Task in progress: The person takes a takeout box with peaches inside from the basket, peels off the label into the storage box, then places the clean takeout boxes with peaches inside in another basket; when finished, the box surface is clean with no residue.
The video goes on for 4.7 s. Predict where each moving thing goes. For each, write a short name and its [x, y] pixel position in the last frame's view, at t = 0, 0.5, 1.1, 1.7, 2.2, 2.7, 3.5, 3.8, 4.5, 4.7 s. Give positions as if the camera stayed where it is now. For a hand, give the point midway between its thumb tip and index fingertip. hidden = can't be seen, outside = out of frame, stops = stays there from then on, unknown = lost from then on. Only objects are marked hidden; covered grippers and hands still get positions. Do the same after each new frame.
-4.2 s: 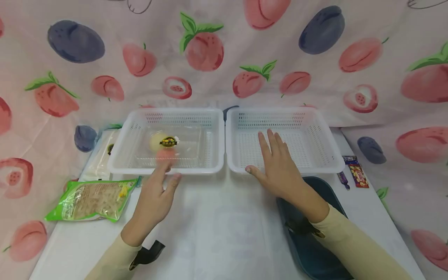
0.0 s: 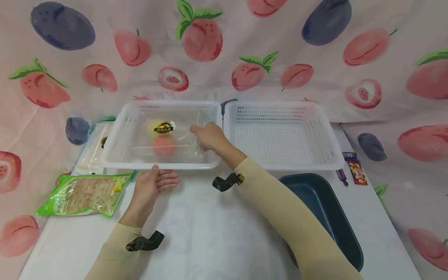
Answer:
clear plastic takeout box with peaches: [166, 131] [175, 131] [185, 140] [199, 170] [208, 193] [212, 206] [223, 214] [227, 212] stops
round black and yellow label: [164, 128] [174, 126] [185, 136] [199, 164] [207, 188] [211, 201] [221, 211] [224, 209] stops
right hand: [198, 130] [212, 130] [230, 141] [245, 166] [251, 186] [254, 197] [263, 208] stops

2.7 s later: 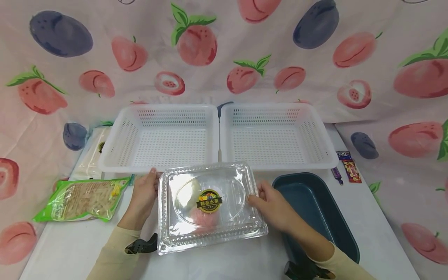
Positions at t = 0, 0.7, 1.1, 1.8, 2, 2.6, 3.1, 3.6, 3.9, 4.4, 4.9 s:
clear plastic takeout box with peaches: [210, 206] [221, 214] stops
round black and yellow label: [209, 201] [219, 211] [222, 209] stops
left hand: [162, 172] [165, 170] [165, 170] [165, 170] [165, 170] [162, 175] [160, 189] [166, 201] [172, 206] [181, 212] [187, 216]
right hand: [251, 197] [260, 207] [262, 207] [260, 209] [260, 209] [258, 207] [262, 190] [256, 178] [247, 178] [234, 183] [227, 193]

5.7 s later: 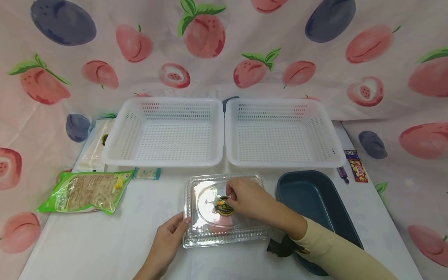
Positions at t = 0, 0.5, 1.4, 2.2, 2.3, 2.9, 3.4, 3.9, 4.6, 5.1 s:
round black and yellow label: [225, 206] [224, 206] [237, 189] [270, 184] [275, 184] [294, 190] [299, 207] [299, 214] stops
right hand: [232, 200] [231, 199] [242, 185] [275, 179] [279, 179] [298, 185] [302, 201] [301, 209] stops

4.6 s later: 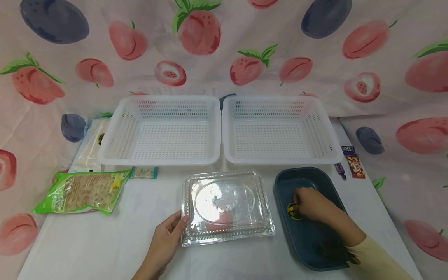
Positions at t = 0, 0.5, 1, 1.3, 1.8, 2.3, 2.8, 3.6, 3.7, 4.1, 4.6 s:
right hand: [296, 207] [298, 205] [296, 201] [293, 190] [307, 156] [331, 142] [342, 146] [337, 150] stops

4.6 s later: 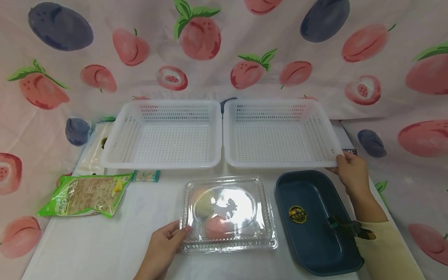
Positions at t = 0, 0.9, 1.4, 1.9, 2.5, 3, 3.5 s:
clear plastic takeout box with peaches: [226, 214] [231, 181] [239, 159] [250, 144] [264, 131] [273, 128] [275, 132]
left hand: [190, 222] [188, 191] [198, 168] [210, 152] [228, 137] [240, 131] [246, 134]

